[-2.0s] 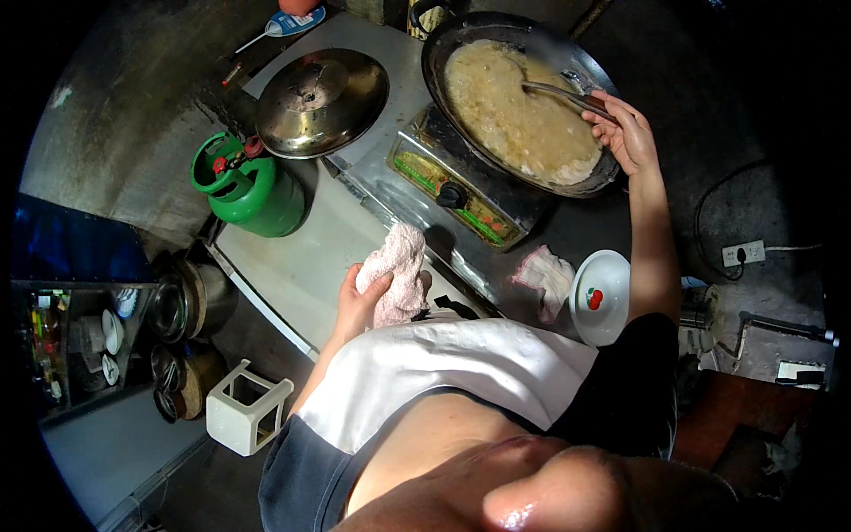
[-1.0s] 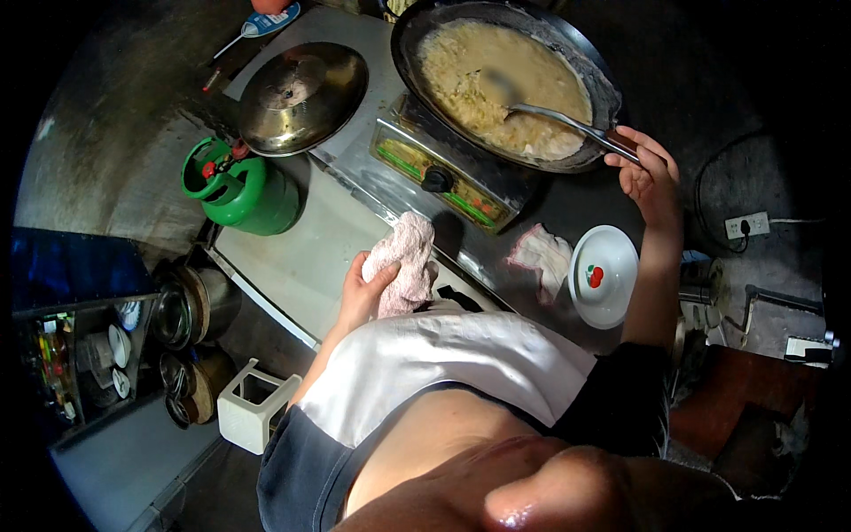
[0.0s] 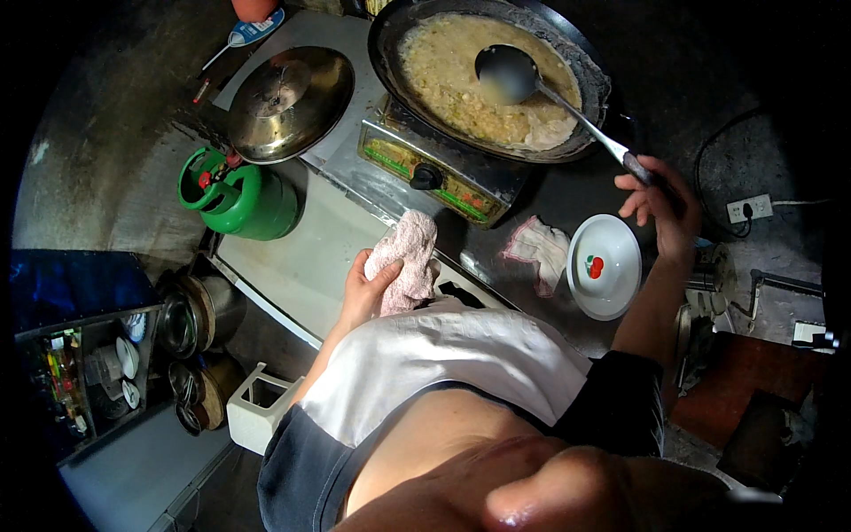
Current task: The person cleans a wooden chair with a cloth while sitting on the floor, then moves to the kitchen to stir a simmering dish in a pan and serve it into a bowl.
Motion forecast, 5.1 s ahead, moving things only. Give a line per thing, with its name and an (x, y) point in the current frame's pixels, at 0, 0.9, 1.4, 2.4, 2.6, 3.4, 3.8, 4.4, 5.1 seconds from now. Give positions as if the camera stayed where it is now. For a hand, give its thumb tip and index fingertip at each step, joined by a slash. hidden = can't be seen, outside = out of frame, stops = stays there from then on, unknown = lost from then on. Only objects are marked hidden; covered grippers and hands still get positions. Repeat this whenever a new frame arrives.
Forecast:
metal ladle with wooden handle: (572, 110) (594, 122) (573, 137) (566, 109) (596, 75) (527, 73) (525, 83) (547, 133) (539, 138)
pink towel: (406, 261) (403, 261) (402, 260) (397, 261) (390, 262) (369, 263) (367, 263) (364, 262) (478, 309)
left hand: (398, 264)/(389, 255) (393, 264)/(386, 255) (394, 263)/(387, 255) (391, 264)/(383, 255) (384, 265)/(378, 254) (367, 266)/(361, 257) unknown
right hand: (650, 185)/(638, 159) (630, 166)/(625, 148) (644, 160)/(624, 147) (642, 165)/(628, 143) (621, 117)/(621, 97) (598, 87)/(578, 78) (615, 107)/(592, 93) (597, 207)/(590, 182) (537, 324)/(537, 296)

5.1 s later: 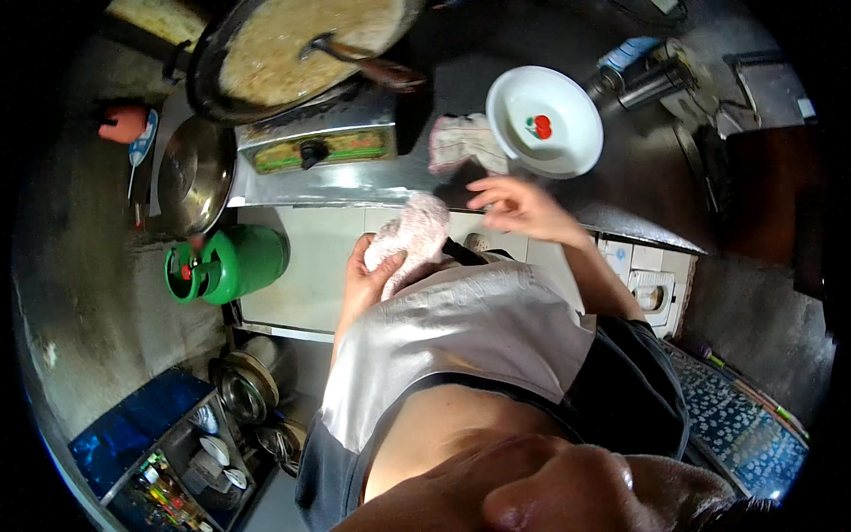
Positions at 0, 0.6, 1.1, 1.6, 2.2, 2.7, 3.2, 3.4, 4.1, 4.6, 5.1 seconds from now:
pink towel: (412, 237) (573, 225) (658, 195) stops
left hand: (400, 253)/(389, 240) (542, 244)/(537, 211) (507, 252)/(499, 239) (469, 284)/(460, 281) (451, 331)/(444, 324) (409, 405)/(416, 402) (372, 412)/(366, 407) (346, 415)/(344, 412) (266, 440)/(271, 432) (228, 444)/(237, 441) (224, 431)/(227, 429)
right hand: (487, 218)/(475, 190) (604, 238)/(588, 199) (678, 172)/(698, 165) (592, 136)/(588, 103) (486, 286)/(484, 287) (432, 285)/(434, 283) (384, 283)/(388, 279) (358, 278)/(363, 274) (363, 307)/(370, 304) (361, 343)/(370, 342) (360, 323)/(373, 321)

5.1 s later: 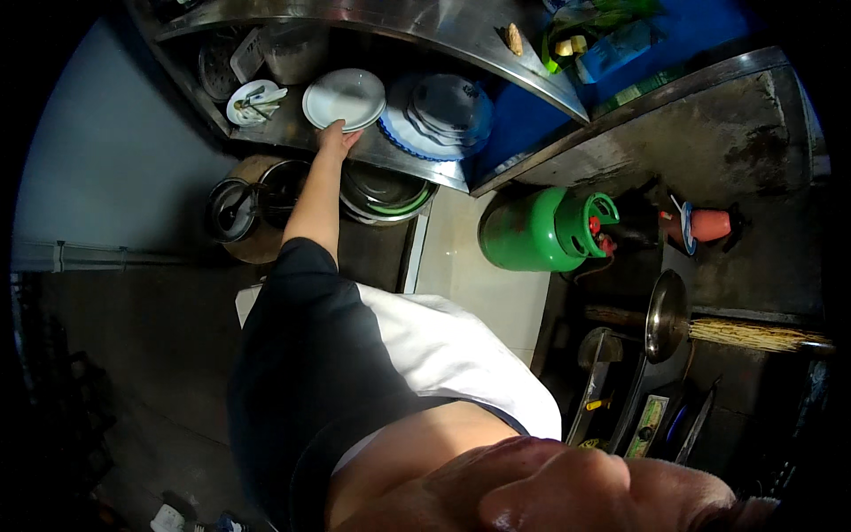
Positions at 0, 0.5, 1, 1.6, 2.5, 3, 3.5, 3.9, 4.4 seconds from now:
plain white bowl: (344, 98) (341, 153) (409, 247) (533, 330) (603, 476) (600, 508) outside outside outside
cream bowl: (344, 122) (335, 156) (403, 243) (531, 323) (600, 466) (597, 499) outside outside outside
left hand: (343, 119)/(337, 117) (330, 184)/(318, 161) (376, 269)/(378, 236) (475, 283)/(481, 301) (606, 429)/(589, 425) (606, 475)/(587, 477) outside/(547, 528) outside outside
right hand: (547, 442)/(543, 447) (498, 353)/(498, 359) (443, 264)/(438, 254) (504, 350)/(501, 332) (572, 481)/(567, 470) (563, 505)/(560, 497) outside outside outside

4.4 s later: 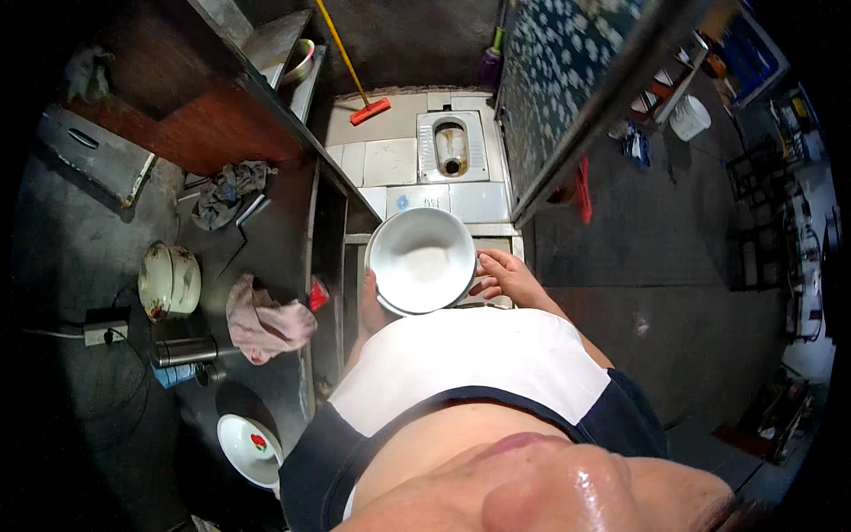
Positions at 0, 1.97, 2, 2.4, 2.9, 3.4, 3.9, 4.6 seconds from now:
plain white bowl: (423, 259) (232, 123) (231, 122) (225, 132) (218, 130) (220, 132) (228, 133) (239, 121)
cream bowl: (418, 267) (236, 123) (235, 122) (229, 131) (223, 129) (224, 131) (232, 132) (243, 119)
left hand: (367, 271)/(398, 254) (225, 135)/(229, 141) (224, 136)/(228, 141) (222, 144)/(222, 149) (218, 142)/(218, 146) (220, 144)/(219, 149) (229, 142)/(230, 151) (237, 129)/(241, 140)
right hand: (482, 256)/(474, 254) (218, 77)/(210, 81) (207, 85)/(198, 88) (199, 119)/(182, 128) (208, 102)/(193, 113) (214, 91)/(197, 105) (220, 91)/(200, 108) (239, 109)/(243, 111)

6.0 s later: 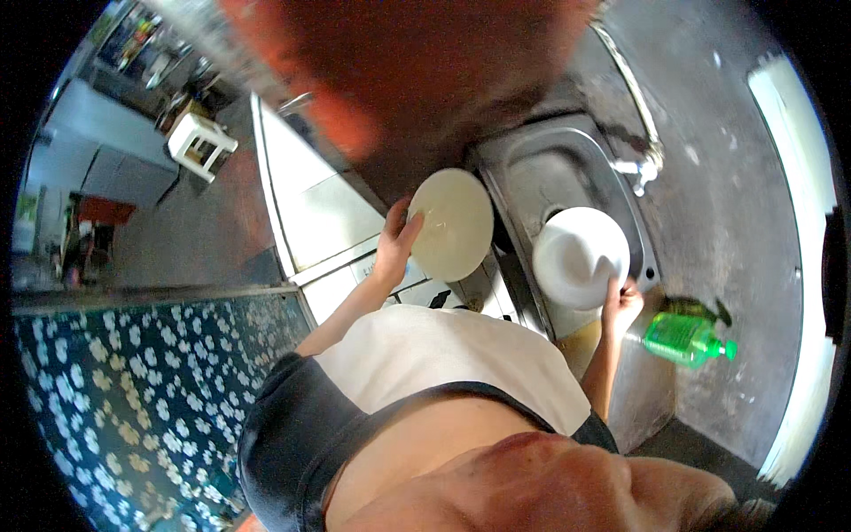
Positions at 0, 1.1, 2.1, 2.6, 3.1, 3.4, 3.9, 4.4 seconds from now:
plain white bowl: (581, 258) (263, 164) (382, 33) (348, 25) stops
cream bowl: (449, 225) (224, 259) (203, 98) (237, 41) (258, 1) outside outside hidden
left hand: (418, 215)/(411, 199) (208, 270)/(206, 270) (185, 102)/(190, 104) (227, 45)/(224, 42) (243, 0)/(253, 2) outside outside unknown
right hand: (616, 277)/(612, 289) (271, 145)/(275, 149) (388, 40)/(399, 48) outside outside outside outside outside

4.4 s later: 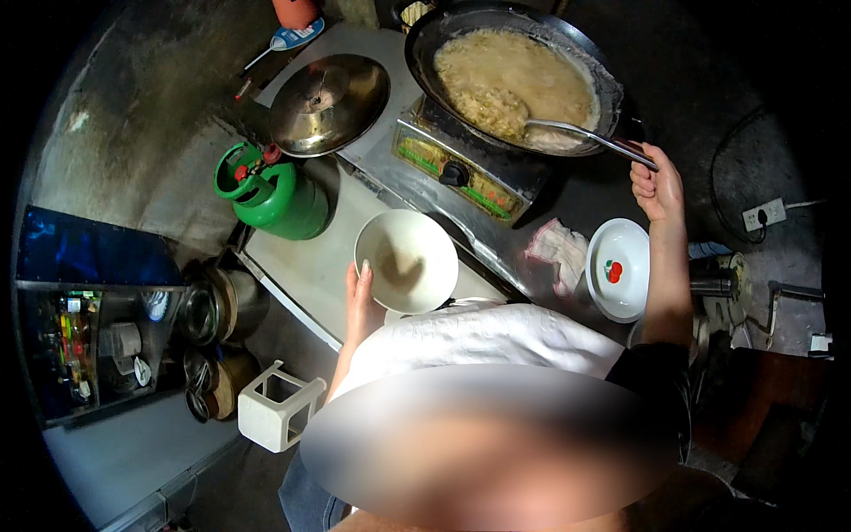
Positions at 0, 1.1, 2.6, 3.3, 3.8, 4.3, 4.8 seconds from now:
metal ladle with wooden handle: (572, 129) (570, 120) (546, 86) (555, 100) (568, 112) (585, 152) (579, 151)
right hand: (645, 142)/(628, 144) (650, 144)/(634, 138) (614, 91)/(600, 92) (630, 109)/(610, 108) (642, 130)/(627, 124) (622, 196)/(622, 172) (475, 207)/(471, 201)

